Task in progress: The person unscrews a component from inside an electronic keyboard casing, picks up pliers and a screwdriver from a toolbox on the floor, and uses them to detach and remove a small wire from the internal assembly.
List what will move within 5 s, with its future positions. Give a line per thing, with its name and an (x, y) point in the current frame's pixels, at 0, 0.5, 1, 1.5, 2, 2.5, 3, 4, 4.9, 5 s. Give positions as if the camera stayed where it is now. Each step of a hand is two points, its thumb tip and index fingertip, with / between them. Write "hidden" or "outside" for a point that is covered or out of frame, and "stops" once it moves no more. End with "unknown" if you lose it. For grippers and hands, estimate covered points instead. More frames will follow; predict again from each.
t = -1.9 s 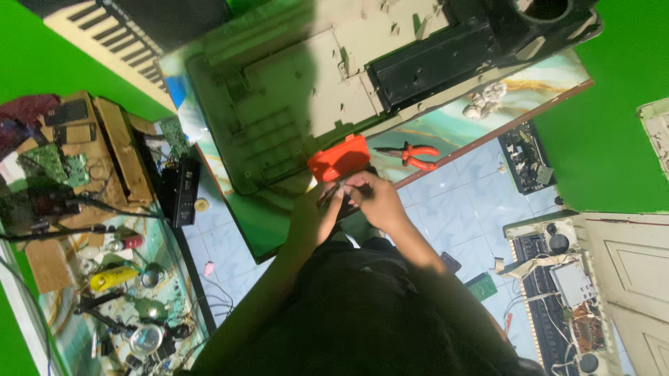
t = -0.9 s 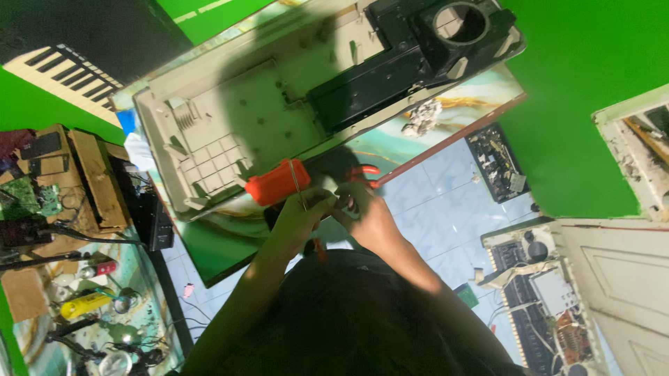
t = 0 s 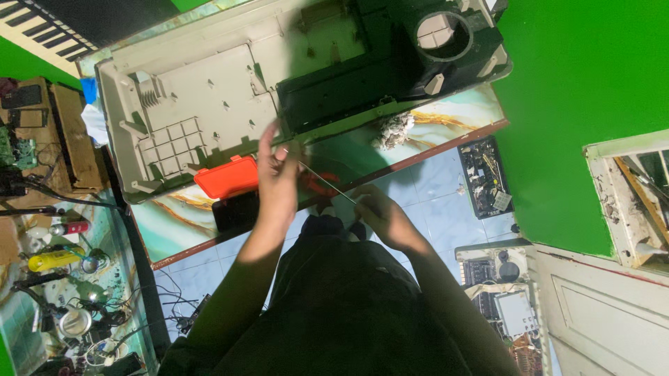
orange-handled screwdriver: (347, 198) (356, 151) (376, 122) (423, 73) (453, 39) (472, 39) (468, 64) (460, 32) (470, 63) (472, 63)
left hand: (296, 152)/(280, 127) (302, 110)/(307, 109) (306, 106)/(307, 101) (349, 104)/(348, 96) (382, 94)/(380, 88) (399, 83)/(398, 82) (403, 87)/(403, 86) (403, 83)/(403, 80) (404, 90)/(402, 87) (404, 90)/(403, 86)
right hand: (360, 209)/(354, 202) (366, 161)/(353, 157) (366, 122)/(361, 127) (423, 76)/(412, 81) (456, 39)/(451, 37) (478, 39)/(474, 38) (465, 65)/(463, 66) (451, 30)/(444, 36) (467, 63)/(465, 63) (468, 63)/(467, 62)

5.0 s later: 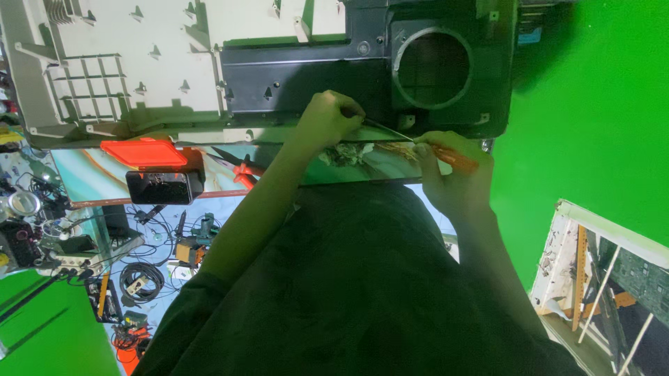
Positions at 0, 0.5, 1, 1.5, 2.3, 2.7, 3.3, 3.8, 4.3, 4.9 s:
orange-handled screwdriver: (425, 145) (432, 143) (402, 114) (405, 125) (401, 124) (404, 123) (271, 77) (311, 76) (324, 77) (322, 82)
left hand: (358, 121)/(362, 111) (358, 119)/(361, 112) (360, 115)/(365, 111) (355, 111)/(363, 102) (354, 123)/(362, 113) (405, 142)/(410, 120) (286, 89)/(283, 65) (321, 88)/(321, 65) (332, 92)/(333, 70) (332, 98)/(336, 85)
right hand: (419, 143)/(421, 141) (429, 138)/(428, 140) (382, 112)/(378, 112) (364, 115)/(364, 106) (360, 115)/(365, 108) (367, 122)/(368, 113) (361, 122)/(362, 115) (360, 118)/(360, 114) (360, 113)/(364, 112) (361, 114)/(366, 111)

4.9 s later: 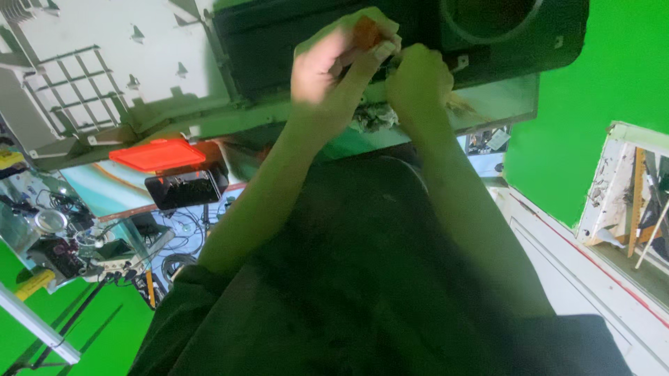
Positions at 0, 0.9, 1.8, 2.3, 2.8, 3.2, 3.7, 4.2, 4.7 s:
orange-handled screwdriver: (368, 37) (353, 40) (433, 103) (489, 90) (490, 89) (508, 80) (526, 78) (504, 79) (496, 81)
left hand: (382, 56)/(388, 37) (366, 54)/(370, 28) (432, 115)/(440, 88) (396, 77)/(388, 77) (396, 79)/(391, 71) (396, 77)/(393, 72) (397, 77)/(393, 72) (399, 84)/(396, 78) (401, 83)/(398, 77)
right hand: (395, 68)/(400, 63) (409, 80)/(404, 75) (433, 95)/(425, 89) (457, 85)/(454, 72) (457, 82)/(449, 72) (468, 77)/(460, 69) (483, 74)/(475, 66) (470, 71)/(461, 65) (462, 75)/(455, 68)

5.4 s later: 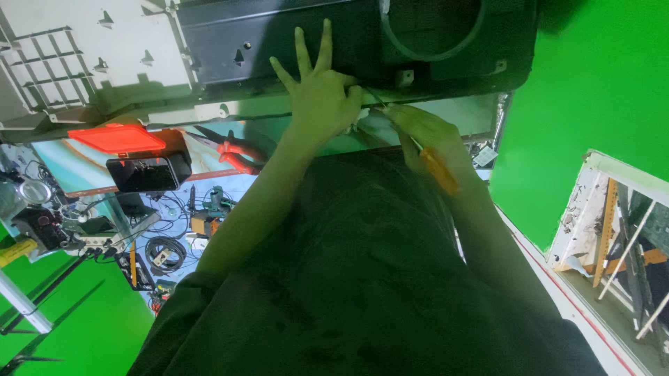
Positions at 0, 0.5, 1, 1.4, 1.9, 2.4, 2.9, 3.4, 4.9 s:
orange-handled screwdriver: (418, 146) (418, 149) (418, 145) (441, 133) (448, 122) (438, 128) (443, 131) (448, 118) (395, 108)
left hand: (352, 93)/(354, 92) (360, 90)/(353, 90) (359, 82)/(350, 82) (358, 91)/(357, 89) (359, 95)/(362, 89) (359, 93)/(361, 85) (361, 87)/(358, 82) (353, 79)/(349, 80) (356, 93)/(361, 78)
right hand: (394, 129)/(385, 112) (393, 130)/(383, 118) (394, 129)/(382, 114) (415, 115)/(412, 102) (415, 104)/(411, 94) (407, 111)/(403, 100) (408, 113)/(403, 101) (410, 106)/(405, 98) (365, 83)/(365, 76)

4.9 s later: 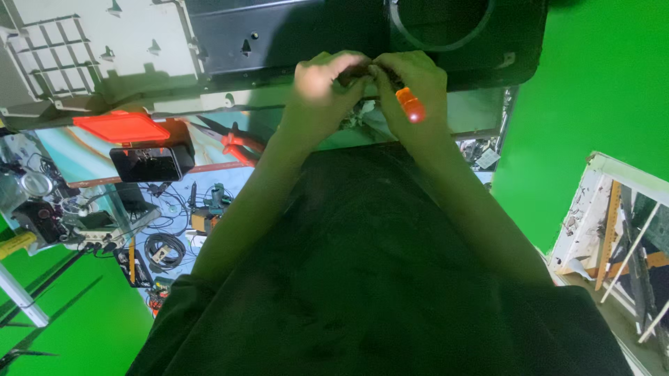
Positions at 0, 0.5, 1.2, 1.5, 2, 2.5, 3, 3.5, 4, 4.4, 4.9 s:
orange-handled screwdriver: (402, 96) (429, 88) (428, 102) (428, 99) (430, 105) (436, 108) (440, 108) (445, 106) (447, 104) (441, 105) (416, 89)
left hand: (363, 80)/(368, 65) (364, 67)/(368, 58) (351, 72)/(347, 62) (349, 71)/(347, 60) (348, 64)/(343, 56) (348, 67)/(344, 59) (348, 72)/(345, 62) (351, 61)/(342, 56) (353, 64)/(342, 61) (353, 65)/(345, 64) (335, 71)/(343, 58)
right hand: (373, 71)/(373, 63) (380, 63)/(377, 60) (381, 74)/(381, 64) (390, 80)/(386, 70) (391, 87)/(389, 80) (395, 92)/(396, 83) (395, 93)/(396, 86) (399, 89)/(400, 85) (398, 90)/(398, 84) (395, 90)/(394, 84) (374, 80)/(375, 77)

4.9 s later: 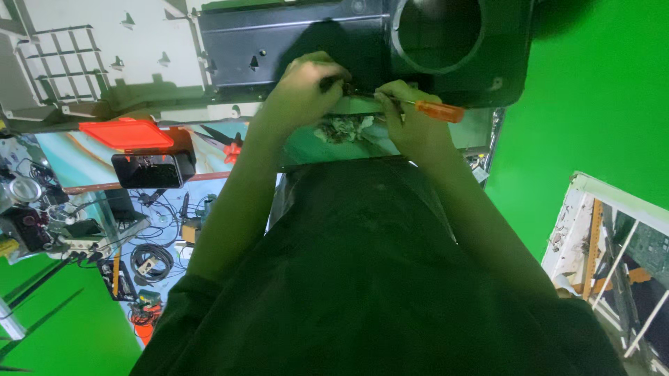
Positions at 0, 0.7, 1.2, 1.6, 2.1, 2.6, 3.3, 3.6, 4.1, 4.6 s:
orange-handled screwdriver: (415, 104) (385, 95) (377, 104) (364, 106) (376, 89) (373, 87) (374, 94) (379, 93) (378, 98) (379, 92)
left hand: (339, 86)/(347, 74) (378, 113)/(389, 97) (375, 116)/(386, 97) (358, 95)/(364, 98) (360, 95)/(363, 100) (360, 92)/(363, 99) (361, 97)/(368, 103) (361, 98)/(369, 100) (363, 95)/(372, 102) (361, 94)/(377, 93)
right hand: (376, 95)/(377, 92) (372, 106)/(374, 106) (375, 118)/(378, 73) (360, 118)/(358, 101) (374, 101)/(374, 94) (366, 99)/(367, 88) (363, 108)/(373, 97) (369, 108)/(378, 96) (367, 111)/(377, 100) (373, 109)/(374, 85)

